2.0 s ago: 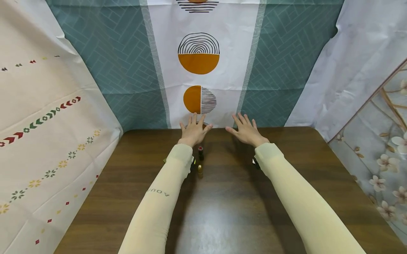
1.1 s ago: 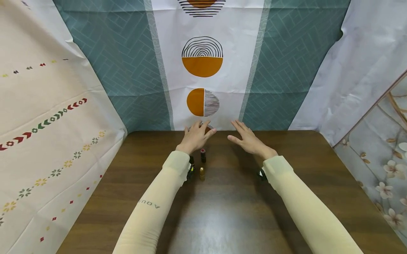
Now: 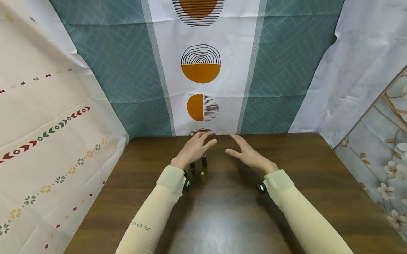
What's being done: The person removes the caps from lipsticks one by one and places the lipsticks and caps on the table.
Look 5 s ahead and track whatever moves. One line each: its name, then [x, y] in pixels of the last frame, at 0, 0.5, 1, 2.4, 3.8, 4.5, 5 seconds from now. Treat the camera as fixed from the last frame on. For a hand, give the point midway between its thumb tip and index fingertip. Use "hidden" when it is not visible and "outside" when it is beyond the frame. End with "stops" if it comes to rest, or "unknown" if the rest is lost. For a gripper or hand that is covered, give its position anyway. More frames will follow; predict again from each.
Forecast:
gold lipstick cap: [203, 175] [203, 175] [203, 175] [203, 175] [203, 175] [206, 169] [211, 159]
gold lipstick tube: [203, 181] [203, 181] [203, 181] [203, 181] hidden [208, 176] [212, 168]
left hand: [213, 137] [212, 143] [212, 148] [209, 167] [205, 176] [208, 168] [213, 155]
right hand: [226, 142] [224, 146] [223, 150] [216, 166] [212, 172] [208, 174] [210, 168]

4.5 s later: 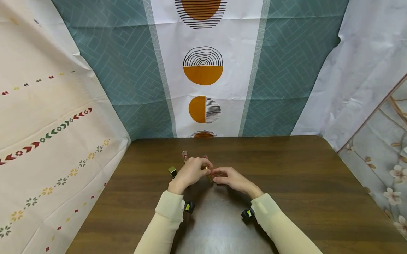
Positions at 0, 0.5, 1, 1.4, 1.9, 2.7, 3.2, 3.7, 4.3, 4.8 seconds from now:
gold lipstick cap: [208, 171] [212, 162] [215, 159] [217, 161] [218, 161] [220, 158] [222, 155] [221, 155] stops
gold lipstick tube: [210, 179] [214, 171] [216, 168] [217, 169] [217, 169] [219, 168] [222, 165] [222, 164] [223, 163] [226, 162]
left hand: [210, 171] [215, 158] [216, 154] [217, 153] [219, 154] [221, 153] [224, 150] [223, 150] [219, 143] [221, 144]
right hand: [210, 176] [211, 170] [214, 166] [214, 167] [215, 168] [217, 166] [219, 162] [220, 163] [221, 166] [224, 165]

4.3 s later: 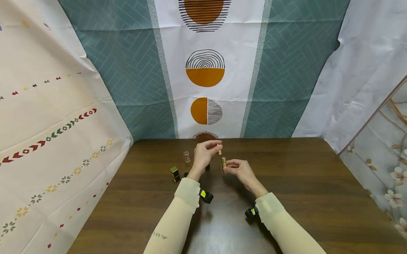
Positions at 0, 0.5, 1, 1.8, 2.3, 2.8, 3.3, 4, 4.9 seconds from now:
gold lipstick cap: [220, 151] [222, 153] [227, 155] [237, 161] [245, 162] [250, 165] [253, 166] [257, 164] [256, 165]
gold lipstick tube: [224, 164] [227, 162] [237, 159] [248, 156] [254, 156] [258, 159] [261, 162] stops
left hand: [220, 144] [222, 145] [228, 149] [237, 155] [246, 156] [251, 159] [255, 163] [258, 164] [252, 158]
right hand: [222, 167] [225, 165] [234, 161] [246, 159] [251, 158] [255, 162] [258, 166] [260, 167] [264, 159]

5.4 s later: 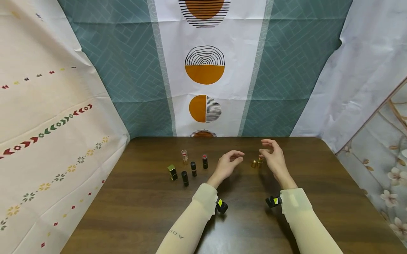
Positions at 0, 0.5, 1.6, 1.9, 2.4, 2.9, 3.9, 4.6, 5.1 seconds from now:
left hand: [242, 156] [229, 158] [217, 152] [211, 149] [208, 147] [207, 151] [207, 155] stops
right hand: [260, 146] [234, 156] [222, 162] [223, 161] [222, 161] [219, 163] [212, 163] stops

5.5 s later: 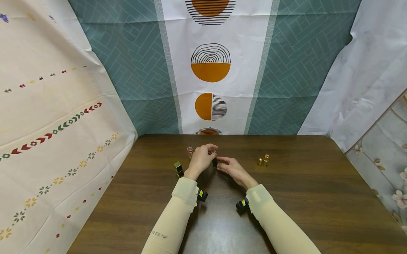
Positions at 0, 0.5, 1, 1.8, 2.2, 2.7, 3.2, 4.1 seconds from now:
left hand: [215, 151] [216, 147] [219, 146] [221, 145] stops

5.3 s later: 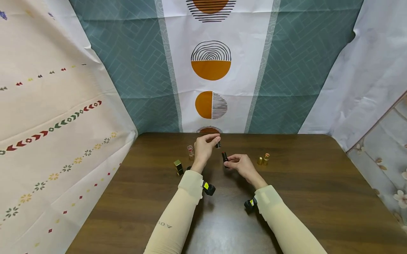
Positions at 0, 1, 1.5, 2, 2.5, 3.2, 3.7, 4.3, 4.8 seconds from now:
black lipstick cap with pink top: [218, 144] [228, 152] [233, 156] [245, 157] [254, 161] [259, 167] stops
red lipstick in black tube: [225, 159] [242, 155] [248, 154] [257, 153] [267, 156] [270, 165] stops
left hand: [217, 136] [228, 145] [234, 148] [246, 151] [255, 157] [260, 162] [264, 165] [262, 166] [258, 163]
right hand: [223, 162] [240, 156] [247, 155] [255, 155] [265, 157] [269, 168] stops

